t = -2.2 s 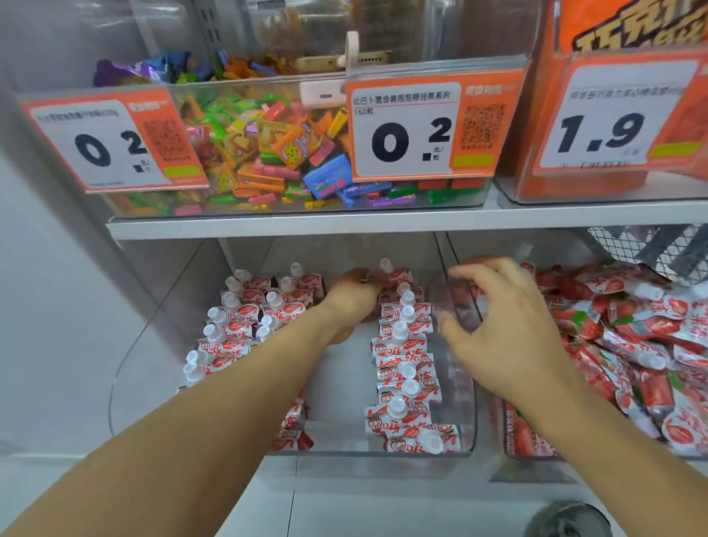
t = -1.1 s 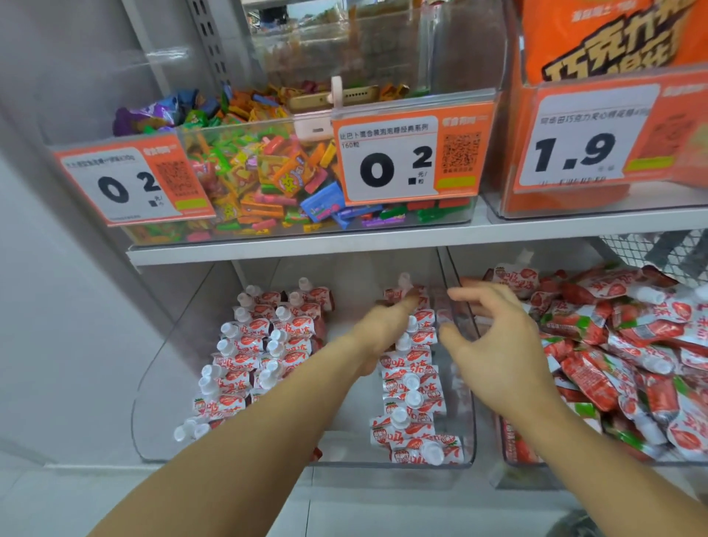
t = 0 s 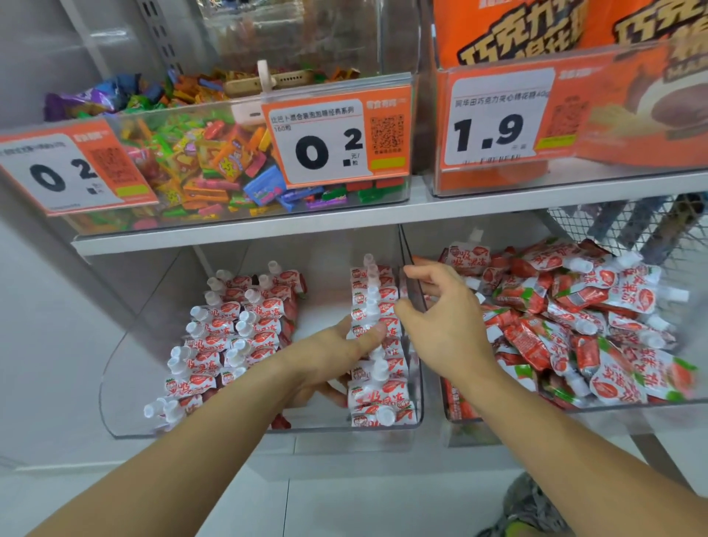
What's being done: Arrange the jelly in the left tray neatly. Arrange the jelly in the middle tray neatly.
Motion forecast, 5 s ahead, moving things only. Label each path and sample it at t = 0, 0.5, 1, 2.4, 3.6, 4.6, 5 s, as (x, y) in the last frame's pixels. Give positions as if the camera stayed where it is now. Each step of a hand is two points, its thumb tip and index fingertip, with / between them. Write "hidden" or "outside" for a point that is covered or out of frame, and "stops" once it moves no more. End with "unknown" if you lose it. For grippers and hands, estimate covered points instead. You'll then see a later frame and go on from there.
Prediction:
red and white jelly pouch: hidden hidden hidden (491, 374) (476, 323) (475, 316) (514, 378)
red and white jelly pouch: hidden hidden hidden (654, 294) (653, 264) (659, 271) (659, 271)
red and white jelly pouch: hidden hidden hidden hidden hidden (520, 386) (547, 398)
row of red and white jelly pouches: (377, 345) (377, 341) (380, 341) (384, 325) stops
left hand: (387, 320)/(376, 323) (389, 380)/(368, 372) (392, 356)/(394, 371) (496, 396)/(488, 358) (508, 333)/(484, 303) (496, 316)/(467, 303) (585, 386)/(554, 349)
right hand: (397, 297)/(404, 267) (398, 298)/(404, 268) (396, 298)/(404, 268) (526, 401)/(496, 307) (644, 268)/(685, 255) (549, 389)/(538, 371) (574, 392)/(545, 360)

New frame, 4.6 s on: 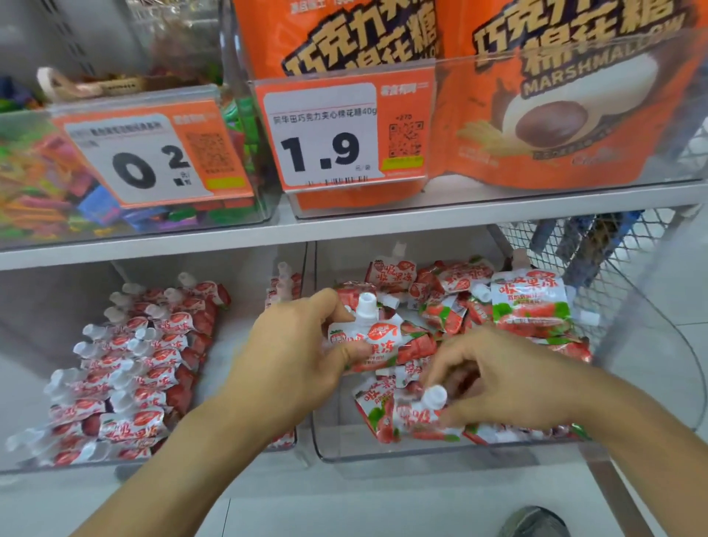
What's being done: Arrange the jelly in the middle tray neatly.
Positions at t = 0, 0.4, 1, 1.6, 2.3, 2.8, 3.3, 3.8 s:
red and white jelly pouch: (371, 341) (404, 410) (423, 438) (410, 438) (411, 436) (398, 437) stops
red and white jelly pouch: (423, 414) (445, 429) (403, 399) (374, 400) (380, 402) (365, 406) stops
red and white jelly pouch: hidden hidden hidden (461, 277) (446, 314) (439, 307) hidden hidden
red and white jelly pouch: hidden (358, 347) (358, 347) (358, 347) (358, 347) (360, 355) (359, 335) (423, 331)
left hand: (376, 346)/(346, 330) (448, 429)/(436, 381) (420, 448)/(420, 423) (373, 447)/(396, 431) (393, 452)/(398, 429) (380, 460)/(361, 425) (361, 461)/(346, 416) (363, 472)/(336, 366)
right hand: (434, 423)/(426, 404) (453, 429)/(434, 391) (457, 406)/(438, 372) (385, 391)/(378, 348) (447, 287)/(442, 266) (361, 388)/(375, 332) (381, 337)/(391, 337) (465, 333)/(460, 339)

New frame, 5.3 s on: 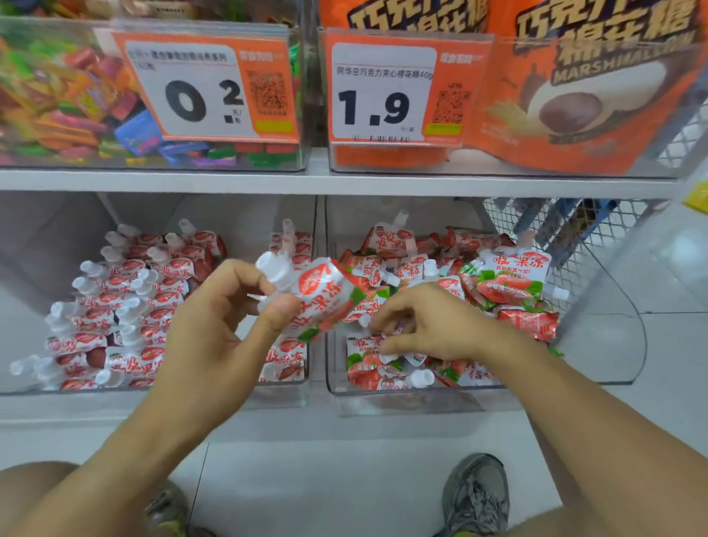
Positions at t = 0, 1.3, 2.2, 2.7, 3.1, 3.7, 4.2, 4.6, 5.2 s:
red and white jelly pouch: (372, 359) (357, 347) (366, 344) (363, 361) stops
red and white jelly pouch: (321, 293) (275, 317) (287, 310) (360, 297) (374, 321) (356, 329) (356, 339) stops
left hand: (293, 297)/(278, 298) (256, 285)/(257, 290) (280, 279)/(268, 285) (361, 275)/(352, 271) (388, 323)/(374, 310) (344, 364)/(327, 296) (349, 363)/(330, 290) (349, 359)/(331, 293) (349, 368)/(331, 297)
right hand: (379, 352)/(372, 330) (351, 368)/(363, 330) (366, 358)/(374, 348) (386, 362)/(363, 296) (382, 323)/(362, 302) (345, 296)/(384, 319) (367, 339)/(376, 336) (391, 330)/(370, 298) (387, 331)/(389, 329)

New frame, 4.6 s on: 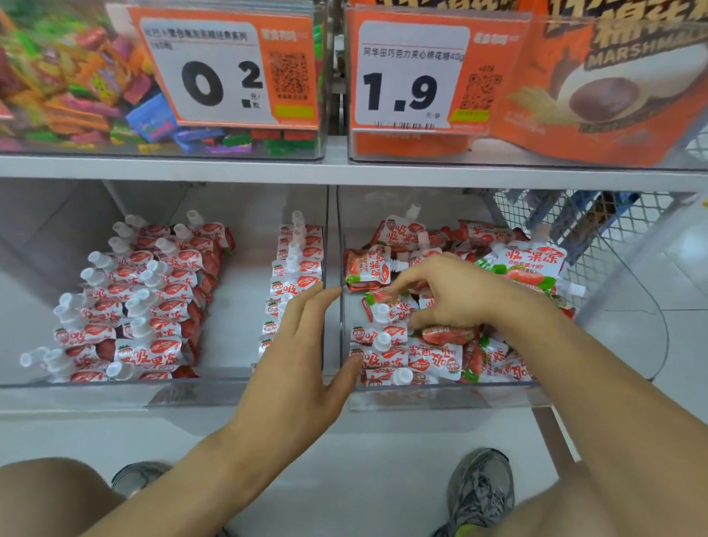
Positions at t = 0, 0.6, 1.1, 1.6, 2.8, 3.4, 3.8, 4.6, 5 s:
red and white jelly pouch: (378, 333) (378, 333) (378, 333) (378, 333) (372, 319) (370, 328) (372, 327) (368, 337) (373, 329)
red and white jelly pouch: (389, 304) (386, 301) (390, 305) (405, 306) (407, 305) (396, 308) (363, 303) (368, 319) (368, 309)
right hand: (404, 325)/(382, 292) (399, 326)/(401, 324) (413, 328)/(412, 317) (402, 265)/(412, 277) (394, 326)/(386, 308) (388, 324)/(386, 301) (379, 299)/(394, 305) (362, 346)/(343, 312) (400, 297)/(408, 261)

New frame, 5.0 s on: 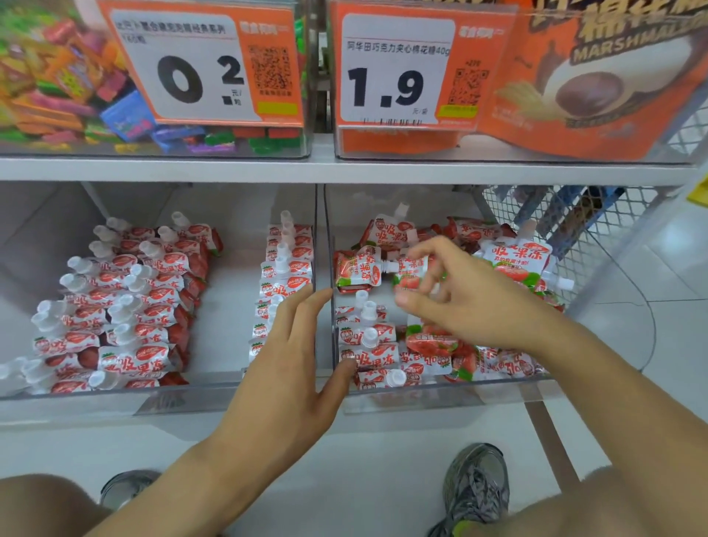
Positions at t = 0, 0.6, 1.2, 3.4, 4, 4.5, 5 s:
right hand: (392, 296)/(399, 259) (402, 285)/(401, 261) (365, 255)/(367, 249) unknown

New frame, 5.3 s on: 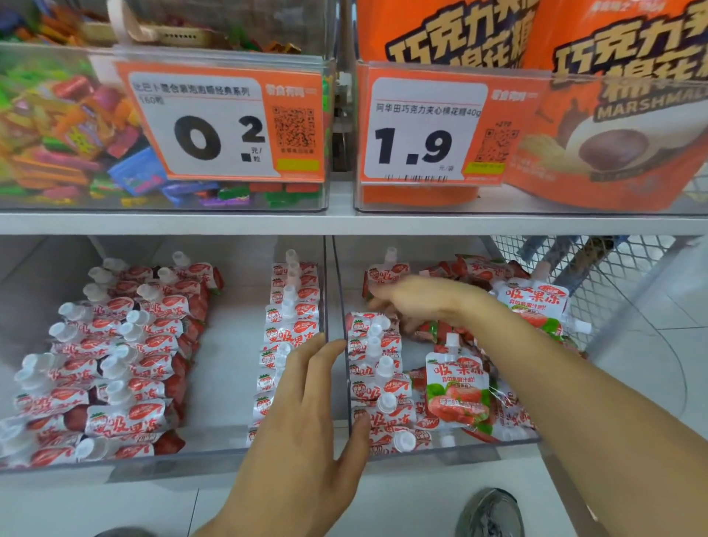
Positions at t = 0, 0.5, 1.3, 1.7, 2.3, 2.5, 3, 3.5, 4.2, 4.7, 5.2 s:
red and white jelly pouch: (385, 277) (377, 293) (368, 304) (368, 304) (368, 304) (368, 304) (368, 304) (368, 304) (370, 304) (369, 295) (371, 300)
red and white jelly pouch: hidden hidden (433, 284) (436, 271) (392, 289) (398, 298) (427, 273) (371, 275) (363, 281) stops
right hand: (366, 294)/(369, 310) (401, 277)/(388, 264) (412, 302)/(423, 275) (440, 267)/(443, 257) (389, 291)/(368, 246) (408, 300)/(366, 257) (418, 258)/(414, 247) (376, 276)/(373, 267) (388, 302)/(380, 295) (369, 298)/(369, 271) (395, 281)/(391, 255)

